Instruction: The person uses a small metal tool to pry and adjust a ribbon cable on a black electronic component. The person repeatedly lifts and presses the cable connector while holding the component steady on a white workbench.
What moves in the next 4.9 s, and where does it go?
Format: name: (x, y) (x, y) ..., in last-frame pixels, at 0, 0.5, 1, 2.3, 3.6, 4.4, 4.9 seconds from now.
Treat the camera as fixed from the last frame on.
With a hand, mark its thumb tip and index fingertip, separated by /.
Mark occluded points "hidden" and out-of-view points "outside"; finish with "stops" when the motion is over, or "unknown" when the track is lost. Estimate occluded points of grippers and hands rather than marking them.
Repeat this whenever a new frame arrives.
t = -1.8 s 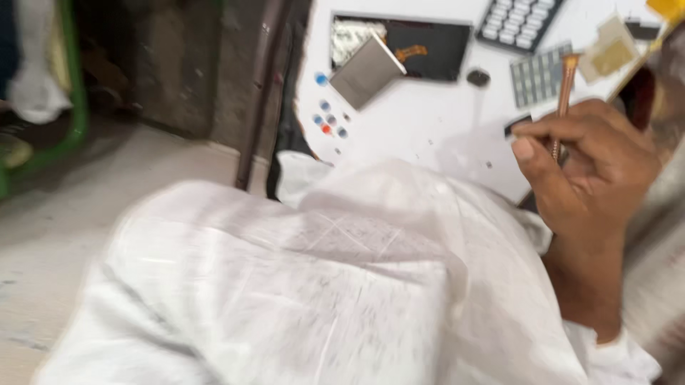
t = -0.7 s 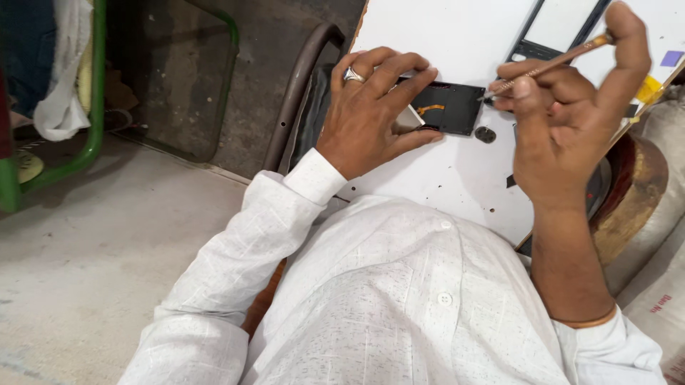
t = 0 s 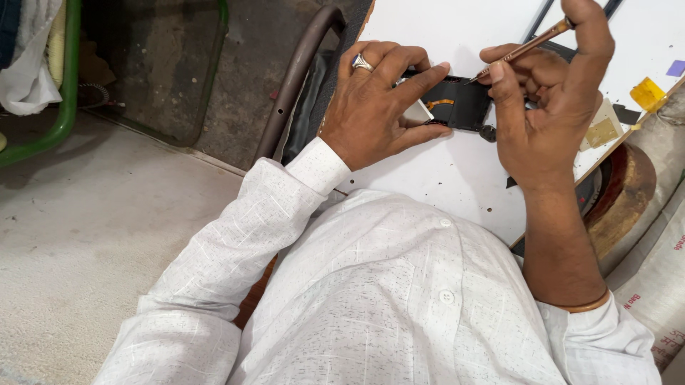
copper precision screwdriver: (522, 50) (501, 71) (498, 76) (500, 76) (506, 78) (524, 67) (522, 68)
right hand: (499, 62)/(564, 22) (478, 80)/(524, 48) (476, 84)/(522, 54) (475, 83)/(520, 50) (489, 86)/(533, 55) (488, 79)/(549, 35) (487, 76)/(551, 34)

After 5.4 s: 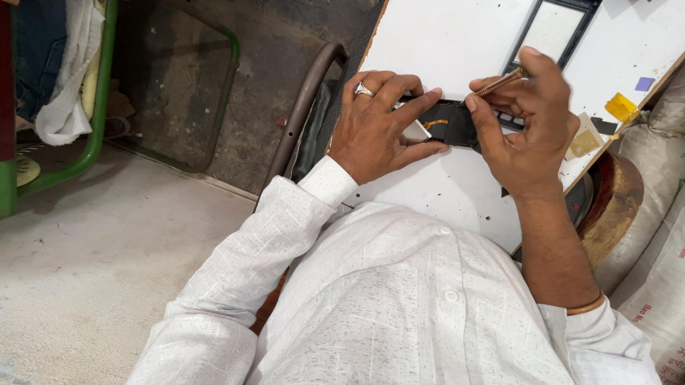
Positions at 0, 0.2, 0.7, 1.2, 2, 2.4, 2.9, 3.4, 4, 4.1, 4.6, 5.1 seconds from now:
copper precision screwdriver: (497, 84) (497, 90) (485, 94) (493, 89) (502, 78) (499, 79) (496, 81) (490, 87) stops
right hand: (474, 96)/(523, 62) (479, 100)/(527, 74) (476, 102)/(511, 79) (477, 99)/(523, 71) (480, 97)/(539, 60) (478, 98)/(534, 57) (476, 99)/(529, 58) (468, 98)/(516, 66) (470, 98)/(515, 71) (470, 101)/(512, 77) (470, 99)/(515, 70) (470, 99)/(514, 67)

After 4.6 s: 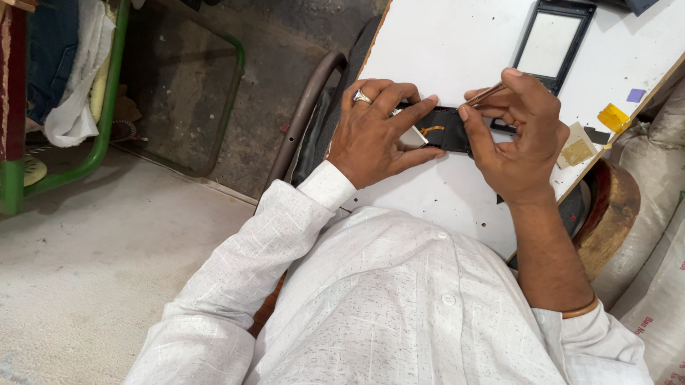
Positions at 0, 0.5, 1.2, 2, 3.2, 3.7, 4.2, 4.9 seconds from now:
copper precision screwdriver: (484, 96) (483, 94) (475, 97) (492, 73) (463, 63) (480, 47) (537, 117) (553, 102)
black phone body with ribbon cable and display: (428, 128) (429, 127) (428, 126) (427, 125) (431, 118) (436, 116) stops
left hand: (440, 161)/(432, 105) (442, 159)/(432, 104) (441, 159)/(433, 104) (441, 157)/(432, 103) (447, 149)/(435, 95) (456, 146)/(435, 97) (452, 144)/(435, 93) (443, 147)/(432, 96)
right hand: (464, 105)/(507, 75) (464, 104)/(505, 72) (460, 109)/(496, 74) (473, 102)/(473, 92) (459, 104)/(480, 96) (486, 90)/(496, 82) (510, 154)/(522, 148) (529, 129)/(520, 118)

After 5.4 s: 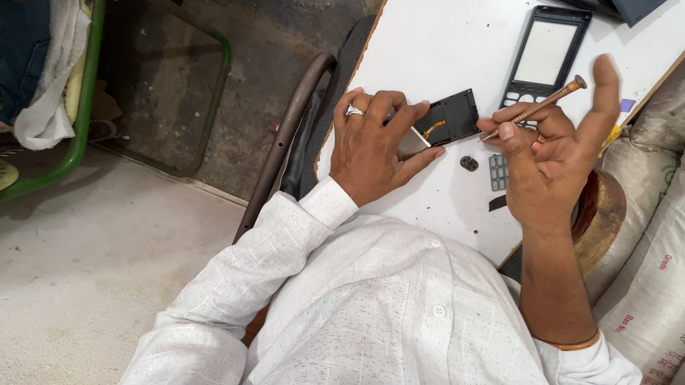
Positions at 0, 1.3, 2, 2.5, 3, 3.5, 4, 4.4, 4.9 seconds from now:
copper precision screwdriver: (532, 110) (488, 132) (481, 137) (473, 141) (473, 142) (483, 138) (495, 133) (486, 134) (485, 137)
right hand: (504, 122)/(587, 75) (468, 135)/(510, 117) (464, 140)/(502, 123) (461, 143)/(493, 128) (460, 145)/(490, 129) (473, 140)/(508, 121) (475, 132)/(520, 119) (471, 136)/(514, 124) (463, 139)/(506, 133)

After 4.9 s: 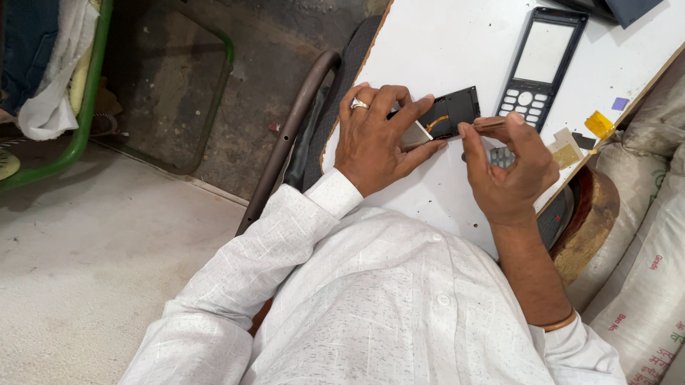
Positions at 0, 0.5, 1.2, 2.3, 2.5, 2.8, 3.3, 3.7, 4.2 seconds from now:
copper precision screwdriver: (487, 126) (488, 126) (483, 128) (482, 131) (474, 132) (480, 131) (477, 129) (484, 124) (496, 120)
right hand: (466, 130)/(508, 120) (468, 131)/(513, 120) (466, 134)/(510, 121) (461, 135)/(506, 118) (462, 140)/(498, 123) (457, 135)/(497, 119) (459, 135)/(498, 119) (460, 134)/(509, 112) (477, 129)/(531, 106)

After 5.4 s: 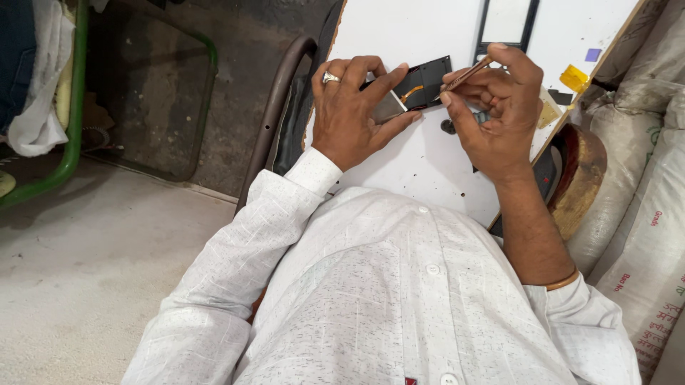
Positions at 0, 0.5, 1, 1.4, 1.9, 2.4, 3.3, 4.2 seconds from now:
copper precision screwdriver: (464, 76) (469, 76) (466, 75) (467, 75) (464, 77) (458, 80) (452, 85) (511, 98)
right hand: (447, 92)/(492, 57) (450, 93)/(495, 58) (449, 93)/(493, 55) (450, 93)/(494, 54) (447, 92)/(489, 50) (440, 94)/(481, 63) (436, 100)/(473, 62) (523, 54)/(521, 36)

